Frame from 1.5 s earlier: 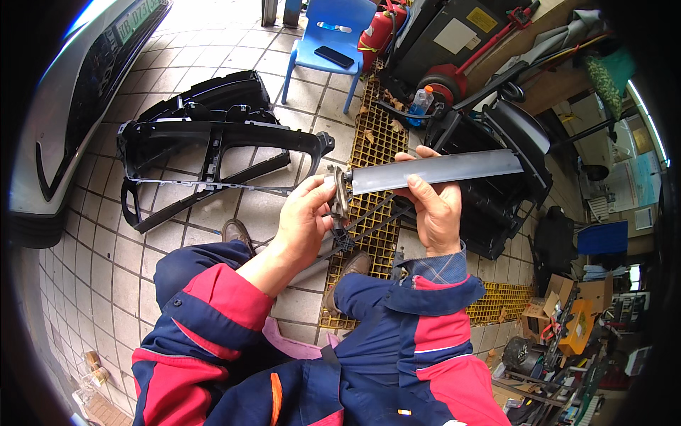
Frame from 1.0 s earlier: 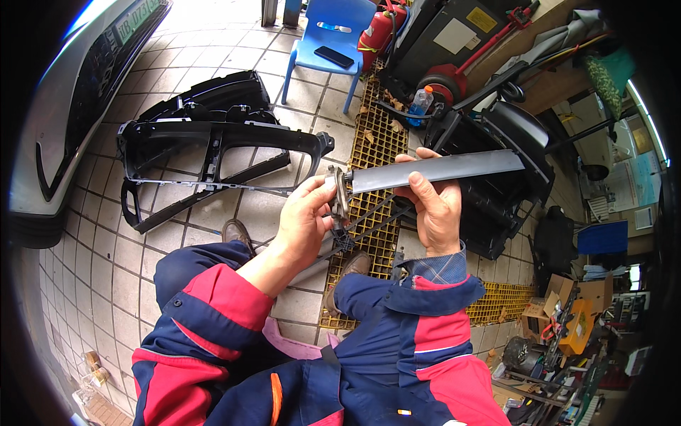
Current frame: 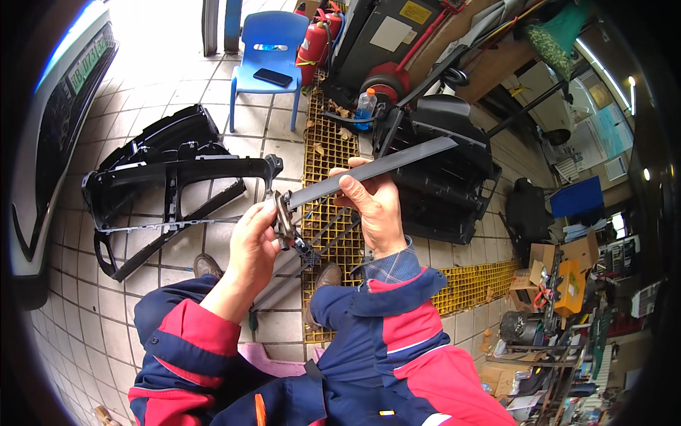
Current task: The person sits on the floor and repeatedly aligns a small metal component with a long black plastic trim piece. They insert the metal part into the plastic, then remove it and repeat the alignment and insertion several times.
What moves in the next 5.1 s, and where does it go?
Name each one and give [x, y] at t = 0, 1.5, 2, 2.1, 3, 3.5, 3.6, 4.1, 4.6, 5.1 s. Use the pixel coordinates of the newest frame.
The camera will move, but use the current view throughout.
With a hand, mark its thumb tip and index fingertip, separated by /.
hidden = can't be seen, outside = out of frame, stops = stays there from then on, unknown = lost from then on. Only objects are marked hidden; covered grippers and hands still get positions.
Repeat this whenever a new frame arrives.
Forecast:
left hand: [268, 205]/[280, 202] [269, 205]/[283, 205] [269, 206]/[284, 205] [269, 206]/[283, 205] [262, 213]/[287, 206] [264, 212]/[290, 207] stops
right hand: [345, 177]/[351, 162] [346, 175]/[351, 164] [349, 175]/[353, 163] [349, 175]/[352, 163] [368, 169]/[365, 159] stops

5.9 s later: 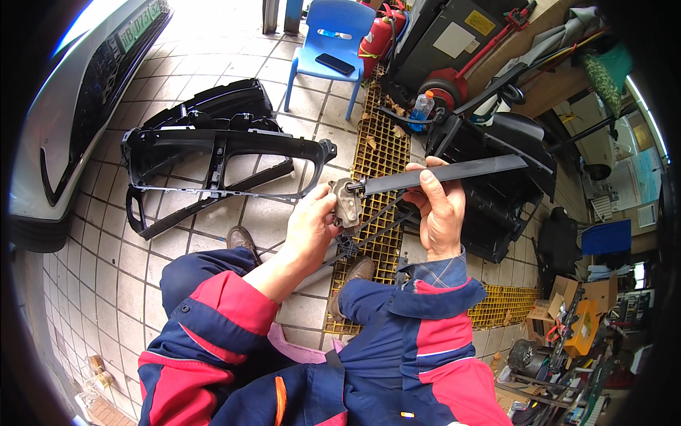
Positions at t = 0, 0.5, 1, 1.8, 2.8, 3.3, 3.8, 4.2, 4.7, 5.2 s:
left hand: [333, 197]/[340, 189] [339, 197]/[342, 185] [347, 202]/[342, 184] stops

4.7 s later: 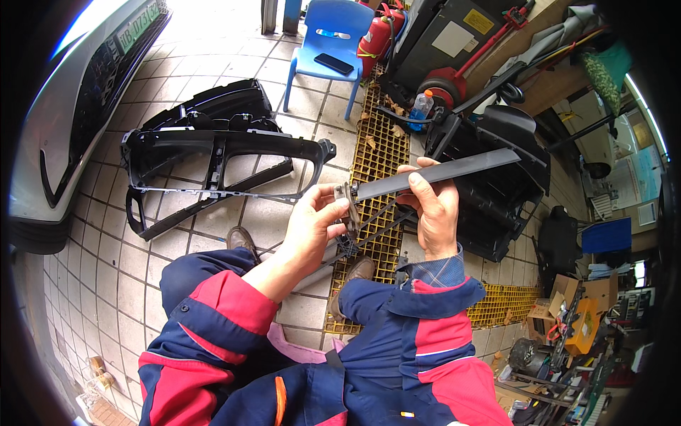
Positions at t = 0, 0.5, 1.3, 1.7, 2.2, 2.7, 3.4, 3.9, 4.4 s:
long black plastic trim slat: [447, 169] [445, 168] [445, 168] [444, 167] [445, 170] [445, 166] [495, 183] [459, 234] [475, 263]
small metal actuator component: [348, 206] [348, 206] [348, 206] [348, 207] [348, 207] [349, 207] [330, 197] hidden hidden
right hand: [417, 172]/[420, 160] [415, 172]/[419, 162] [417, 170]/[418, 162] [415, 171]/[418, 162] [414, 175]/[418, 160] [416, 170]/[418, 163] [494, 181]/[479, 174] [416, 254]/[408, 244] [466, 264]/[464, 246]

